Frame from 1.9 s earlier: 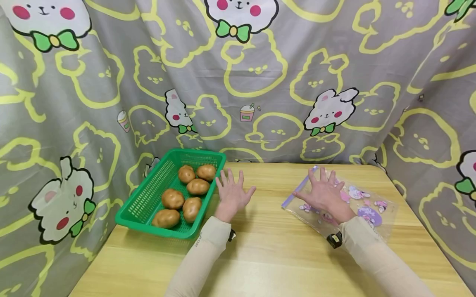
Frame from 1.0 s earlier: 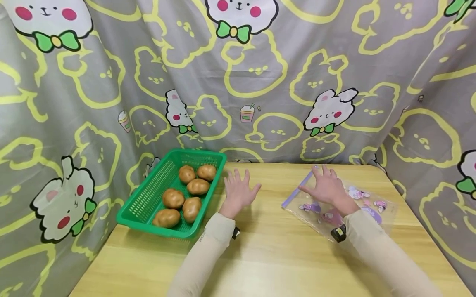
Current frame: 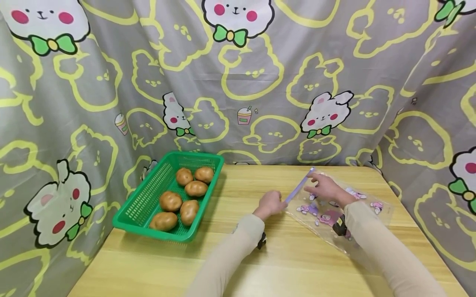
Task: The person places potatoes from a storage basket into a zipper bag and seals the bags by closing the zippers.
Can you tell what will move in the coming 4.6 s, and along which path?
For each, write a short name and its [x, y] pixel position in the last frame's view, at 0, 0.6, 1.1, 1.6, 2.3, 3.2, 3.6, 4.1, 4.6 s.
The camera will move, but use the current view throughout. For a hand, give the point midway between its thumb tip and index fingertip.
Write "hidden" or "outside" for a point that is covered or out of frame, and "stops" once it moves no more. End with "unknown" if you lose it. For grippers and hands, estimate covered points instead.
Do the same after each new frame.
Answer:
clear zipper bag with purple prints: [339, 210] [339, 211] [339, 212] [337, 211] [331, 206] [323, 204] [316, 202] [306, 197] [302, 198]
left hand: [285, 205] [285, 208] [287, 210] [284, 205] [286, 203] [290, 199] [291, 196] [286, 199] [280, 208]
right hand: [307, 182] [307, 183] [309, 183] [308, 183] [299, 178] [296, 175] [290, 175] [285, 183] [283, 189]

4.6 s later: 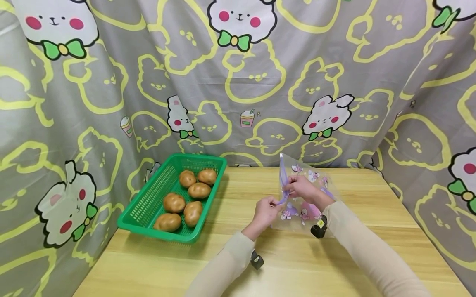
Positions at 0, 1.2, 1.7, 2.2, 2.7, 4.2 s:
clear zipper bag with purple prints: [305, 198] [299, 203] [296, 202] [296, 199] [293, 196] [292, 203]
left hand: [283, 208] [276, 206] [267, 198] [260, 194] [254, 195] [251, 204]
right hand: [286, 190] [282, 183] [282, 187] [286, 183] [292, 178] [293, 185]

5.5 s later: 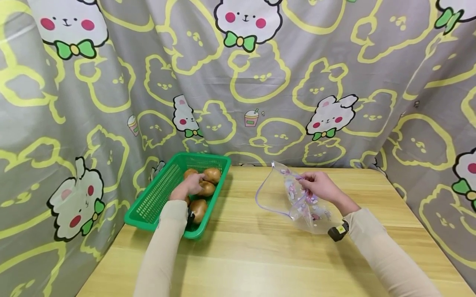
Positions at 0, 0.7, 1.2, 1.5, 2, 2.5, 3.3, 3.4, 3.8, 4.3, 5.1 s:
clear zipper bag with purple prints: [298, 200] [300, 200] [300, 200] [300, 200] [300, 200] [300, 200] [299, 198] [299, 198] [300, 196] [302, 194] [304, 188]
brown potato: [205, 189] [205, 189] [206, 188] [205, 188] [205, 185] [206, 172] [241, 165] [247, 167] [266, 173] [278, 177] [279, 182]
left hand: [204, 185] [207, 186] [207, 187] [207, 188] [206, 185] [206, 173] [242, 166] [249, 167] [268, 174] [279, 177] [280, 180]
right hand: [298, 182] [302, 181] [303, 181] [303, 182] [301, 181] [301, 181] [301, 181] [301, 181] [301, 179] [301, 176] [298, 168]

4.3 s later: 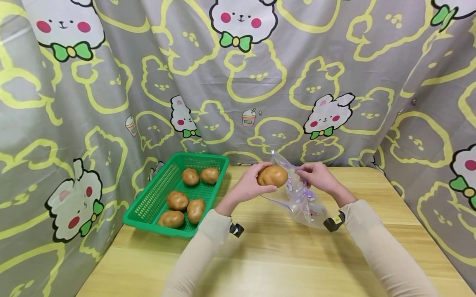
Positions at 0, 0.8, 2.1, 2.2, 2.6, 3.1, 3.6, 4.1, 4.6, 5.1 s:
brown potato: [273, 177] [274, 181] [280, 191] stops
left hand: [276, 176] [277, 179] [237, 185] [229, 182] [216, 173] [214, 167] [204, 195] [201, 201] [201, 204] [199, 207]

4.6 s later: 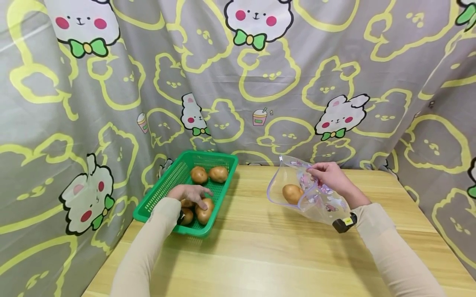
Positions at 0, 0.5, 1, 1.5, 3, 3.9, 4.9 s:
brown potato: [205, 210] [204, 209] [208, 194] [221, 174] [290, 177] [296, 179] [295, 173]
left hand: [210, 203] [208, 206] [209, 192] [221, 172] [289, 174] [293, 177] [292, 172]

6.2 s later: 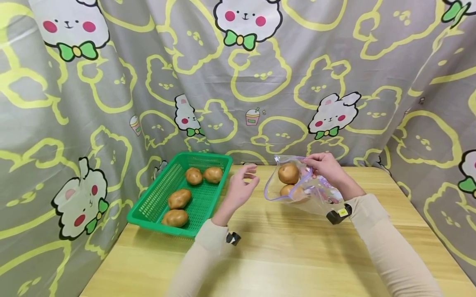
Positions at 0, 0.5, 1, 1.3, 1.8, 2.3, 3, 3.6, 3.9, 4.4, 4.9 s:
brown potato: [176, 218] [176, 218] [176, 218] [176, 218] [176, 218] [179, 220] [179, 217] [179, 197] [187, 184] [220, 171] [251, 175]
left hand: [259, 173] [221, 191] [188, 204] [181, 208] [181, 212] [183, 214] [184, 213] [183, 196] [190, 184] [224, 169] [252, 173]

